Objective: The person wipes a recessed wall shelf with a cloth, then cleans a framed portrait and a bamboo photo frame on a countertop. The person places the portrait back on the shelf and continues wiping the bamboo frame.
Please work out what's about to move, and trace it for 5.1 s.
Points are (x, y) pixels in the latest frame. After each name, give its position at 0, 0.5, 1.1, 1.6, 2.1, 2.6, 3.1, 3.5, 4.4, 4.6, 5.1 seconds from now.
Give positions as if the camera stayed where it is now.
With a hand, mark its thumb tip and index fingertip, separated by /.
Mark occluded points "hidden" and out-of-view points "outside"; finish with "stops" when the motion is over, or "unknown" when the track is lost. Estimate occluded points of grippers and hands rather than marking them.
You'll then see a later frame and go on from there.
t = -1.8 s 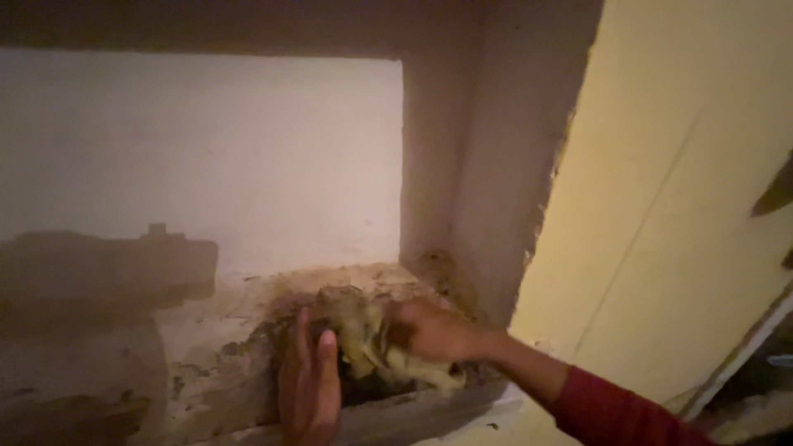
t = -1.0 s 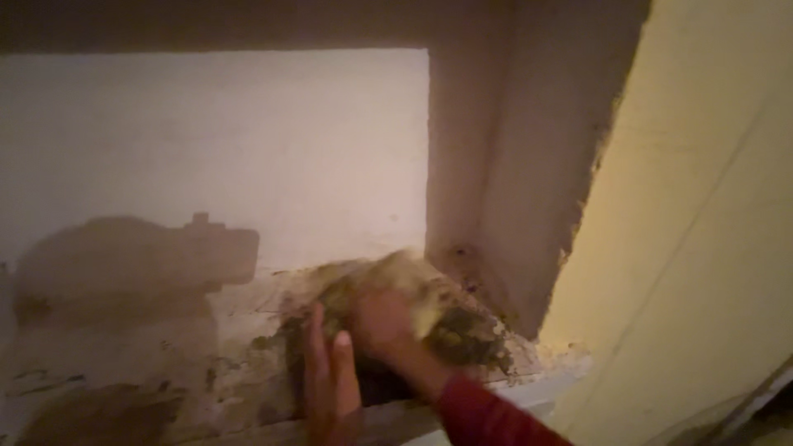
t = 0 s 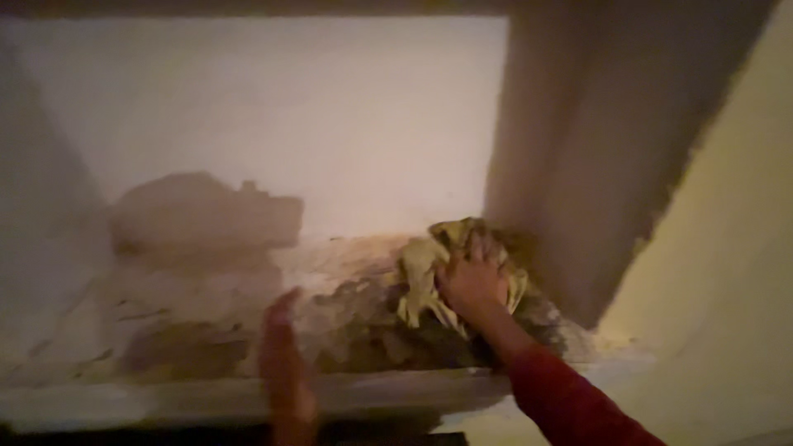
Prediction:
yellow-khaki cleaning cloth: (449, 266) (239, 326) (462, 253) (214, 227) (142, 255) (116, 364) (6, 435) (48, 369) (419, 399) (498, 408) (412, 427)
left hand: (281, 321)/(294, 298) (208, 344)/(212, 327) (181, 344)/(176, 320) (39, 342)/(45, 323) (5, 359)/(32, 334) outside outside outside outside outside (235, 427)/(252, 412)
right hand: (433, 262)/(456, 238) (261, 433)/(250, 402) (439, 247)/(470, 240) (169, 268)/(196, 239) (115, 274)/(125, 253) outside/(149, 439) (45, 419)/outside (31, 431)/(17, 406) (438, 425)/(411, 404) outside/(498, 402) outside/(405, 423)

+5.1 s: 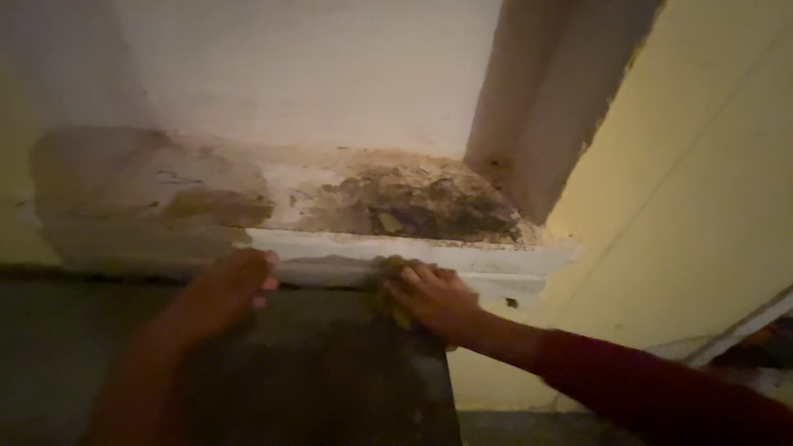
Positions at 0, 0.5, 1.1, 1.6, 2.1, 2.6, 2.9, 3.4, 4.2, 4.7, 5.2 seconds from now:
yellow-khaki cleaning cloth: (399, 287) (553, 312) (469, 197) (396, 231) (445, 206) (404, 186) (285, 169) (442, 210) (420, 226) (488, 234) (573, 230)
left hand: (260, 267)/(270, 267) (308, 286)/(310, 306) (354, 278)/(350, 284) (319, 246)/(302, 230) (260, 242)/(250, 219) (295, 219)/(269, 191) (287, 210)/(254, 195) (267, 188)/(246, 182) (282, 213)/(272, 206) (291, 226)/(270, 223) (398, 241)/(382, 217)
right hand: (426, 315)/(394, 282) (550, 329)/(532, 300) (451, 218)/(459, 178) (412, 287)/(383, 255) (460, 214)/(466, 187) (401, 162)/(430, 161) (273, 196)/(283, 184) (457, 190)/(453, 176) (448, 230)/(446, 217) (502, 237)/(503, 227) (551, 187)/(533, 190)

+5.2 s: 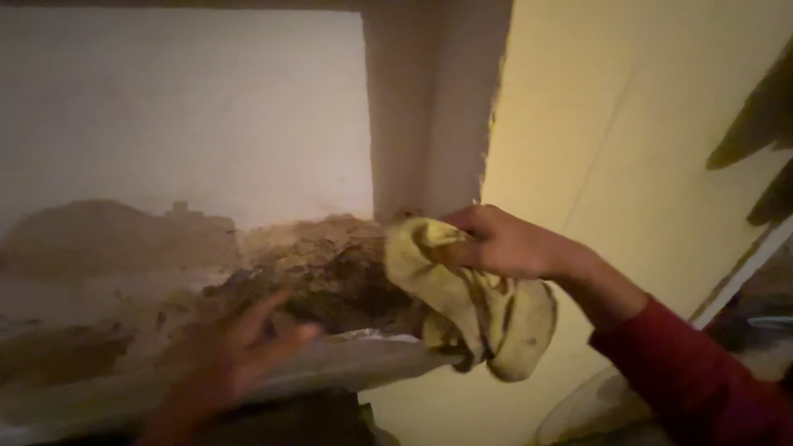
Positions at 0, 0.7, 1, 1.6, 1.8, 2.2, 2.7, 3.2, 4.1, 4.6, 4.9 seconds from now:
yellow-khaki cleaning cloth: (471, 297) (489, 259) (464, 290) (353, 249) (342, 229) (296, 242) (272, 282) (333, 206) (236, 230) outside outside
left hand: (295, 338)/(282, 303) (486, 318)/(447, 251) (422, 292)/(407, 263) (373, 287)/(349, 217) (330, 291)/(286, 213) (141, 391)/(131, 357) (120, 381)/(119, 339) (59, 371)/(38, 350) (45, 365)/(31, 349) outside outside
right hand: (438, 257)/(426, 257) (501, 283)/(498, 244) (484, 310)/(470, 277) (373, 280)/(369, 213) (360, 241)/(361, 201) (262, 272)/(285, 223) (294, 310)/(285, 275) (313, 210)/(347, 198) (228, 253)/(254, 216) outside outside

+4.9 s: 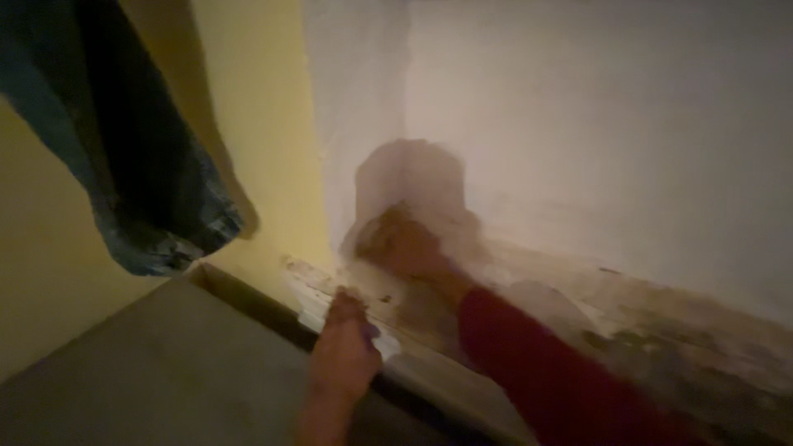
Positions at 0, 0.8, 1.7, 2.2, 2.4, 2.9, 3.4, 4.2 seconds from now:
yellow-khaki cleaning cloth: (387, 230) outside hidden hidden hidden hidden hidden hidden
left hand: (364, 337)/(362, 312) (419, 436)/(421, 404) unknown
right hand: (371, 255)/(386, 223) outside unknown

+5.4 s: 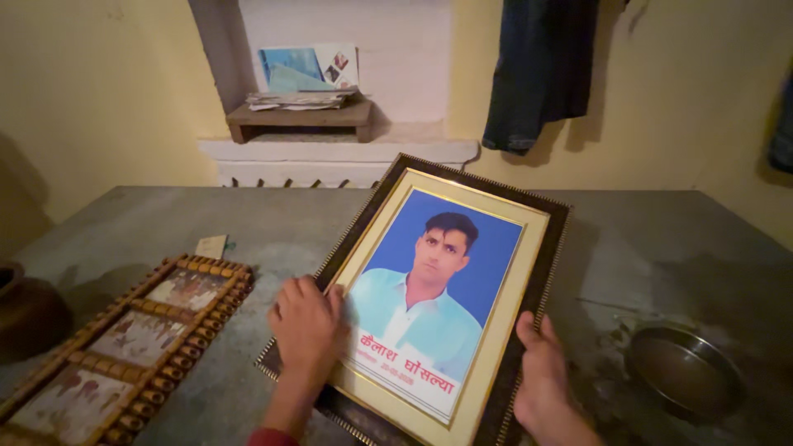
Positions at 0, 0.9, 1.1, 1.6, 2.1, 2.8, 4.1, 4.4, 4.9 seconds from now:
yellow-khaki cleaning cloth: hidden hidden hidden hidden hidden (619, 299) (437, 167) (520, 202) (497, 223)
dark-framed portrait of a man: (419, 304) (400, 321) (415, 310) (385, 268) (358, 229) (381, 230) (461, 216) (444, 248) (431, 273)
left hand: (337, 288)/(308, 279) (399, 233)/(369, 185) (335, 253)/(291, 216) (274, 277)/(285, 296) (233, 260)/(246, 275) (268, 250)/(280, 271) (325, 220)/(336, 247) (319, 252)/(322, 269) (300, 263)/(306, 263)
right hand: (525, 315)/(523, 307) (527, 319)/(527, 308) (536, 302)/(530, 289) (510, 275)/(508, 269) (517, 355)/(512, 344) (638, 228)/(625, 236) (371, 169)/(340, 125) (461, 70)/(498, 4) (416, 132)/(451, 86)

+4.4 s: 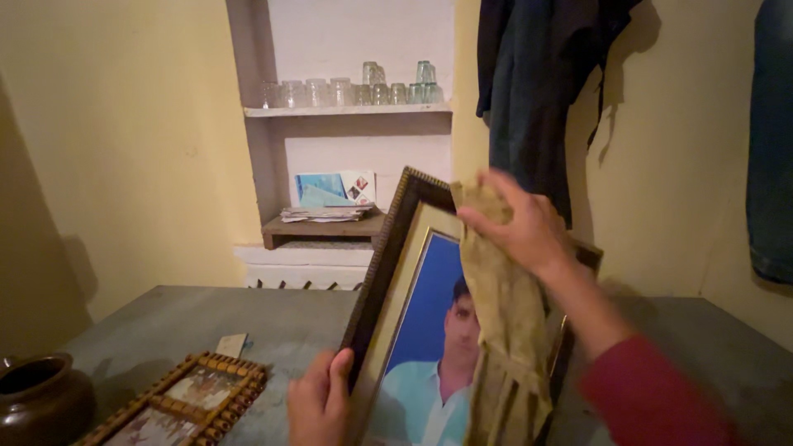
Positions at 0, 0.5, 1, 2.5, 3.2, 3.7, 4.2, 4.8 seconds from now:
yellow-khaki cleaning cloth: (506, 316) (488, 333) (391, 336) (372, 296) (448, 342) (462, 345) (488, 361) (497, 360)
dark-framed portrait of a man: (452, 353) (441, 377) (388, 391) (410, 395) (391, 402) (395, 400) (394, 397) (396, 415)
left hand: (342, 352)/(343, 369) (324, 362)/(329, 363) (266, 230)/(293, 251) (251, 248)/(253, 257) (269, 252)/(254, 266) (373, 257)/(349, 245) (441, 285)/(406, 271) (439, 298)/(405, 277)
right hand: (459, 213)/(484, 168) (426, 256)/(453, 222) (320, 291)/(341, 253) (289, 281)/(275, 239) (426, 274)/(452, 248) (433, 297)/(460, 251) (498, 305)/(530, 267) (514, 304)/(535, 287)

